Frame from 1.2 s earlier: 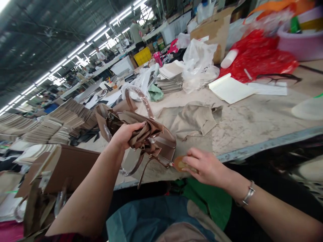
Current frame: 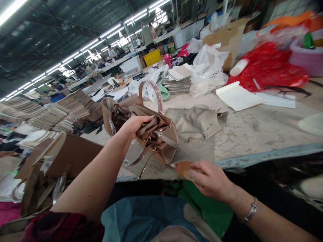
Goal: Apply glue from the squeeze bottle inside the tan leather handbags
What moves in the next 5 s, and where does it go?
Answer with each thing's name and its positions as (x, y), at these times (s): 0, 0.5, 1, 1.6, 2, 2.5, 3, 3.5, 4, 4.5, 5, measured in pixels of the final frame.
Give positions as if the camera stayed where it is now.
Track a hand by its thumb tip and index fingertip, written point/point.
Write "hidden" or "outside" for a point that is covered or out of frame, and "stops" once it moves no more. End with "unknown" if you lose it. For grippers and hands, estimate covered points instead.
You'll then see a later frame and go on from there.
tan leather handbag: (155, 136) (157, 135) (158, 135) (161, 133) stops
amber glue squeeze bottle with red nozzle: (186, 169) (190, 162) (191, 158) (195, 155) (197, 154) (196, 151) (195, 155) (196, 151) (199, 152) (202, 147) (202, 145)
left hand: (153, 118)/(155, 121) (155, 117)/(157, 119) (159, 115)/(160, 118) (164, 112)/(165, 115) (163, 112)/(164, 115) (163, 112)/(163, 116) (163, 111)/(163, 115) (163, 112)/(164, 116) stops
right hand: (196, 174)/(190, 175) (199, 168)/(193, 168) (196, 165)/(193, 162) (202, 163)/(197, 160) (204, 161)/(201, 158) (203, 159)/(199, 157) (205, 161)/(199, 160) (202, 156)/(200, 153) (203, 153)/(203, 149) (212, 157)/(203, 156) (213, 154)/(205, 151)

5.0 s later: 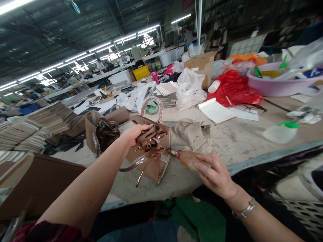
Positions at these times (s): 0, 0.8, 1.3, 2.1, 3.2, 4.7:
amber glue squeeze bottle with red nozzle: (190, 160) (196, 149) (190, 162) (208, 140) (209, 145) (189, 165)
right hand: (200, 168)/(193, 166) (201, 159)/(196, 155) (191, 167)/(188, 163) (201, 150)/(202, 144) (201, 154)/(200, 149) (186, 161)/(188, 157)

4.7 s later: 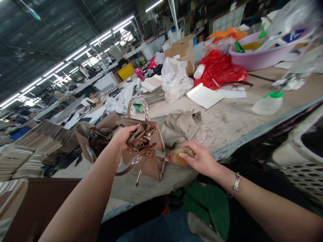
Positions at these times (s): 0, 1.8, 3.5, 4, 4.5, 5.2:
tan leather handbag: (145, 149) (106, 147) (141, 180) (135, 192) (142, 197) (144, 188)
amber glue squeeze bottle with red nozzle: (181, 157) hidden (208, 131) stops
left hand: (140, 127)/(144, 129) (113, 155)/(112, 151) (143, 210)/(145, 195) outside/(154, 241) (146, 225)/(152, 221) (161, 209)/(162, 204)

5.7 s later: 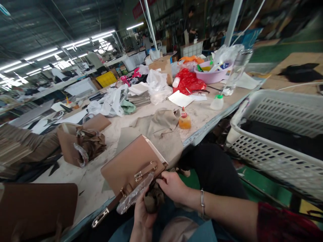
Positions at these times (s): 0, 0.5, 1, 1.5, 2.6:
tan leather handbag: (134, 171) (132, 173) (131, 172) (128, 169) (127, 169)
amber glue squeeze bottle with red nozzle: (185, 122) (185, 122) (185, 122) (185, 122) (201, 140)
left hand: (151, 187)/(151, 182) (153, 189)/(150, 180) (150, 190)/(149, 180) (135, 197)/(133, 195) (135, 196)/(132, 194)
right hand: (158, 180)/(161, 185) (157, 185)/(158, 191) (154, 198)/(159, 202) (197, 130)/(206, 117) (201, 143)/(203, 132)

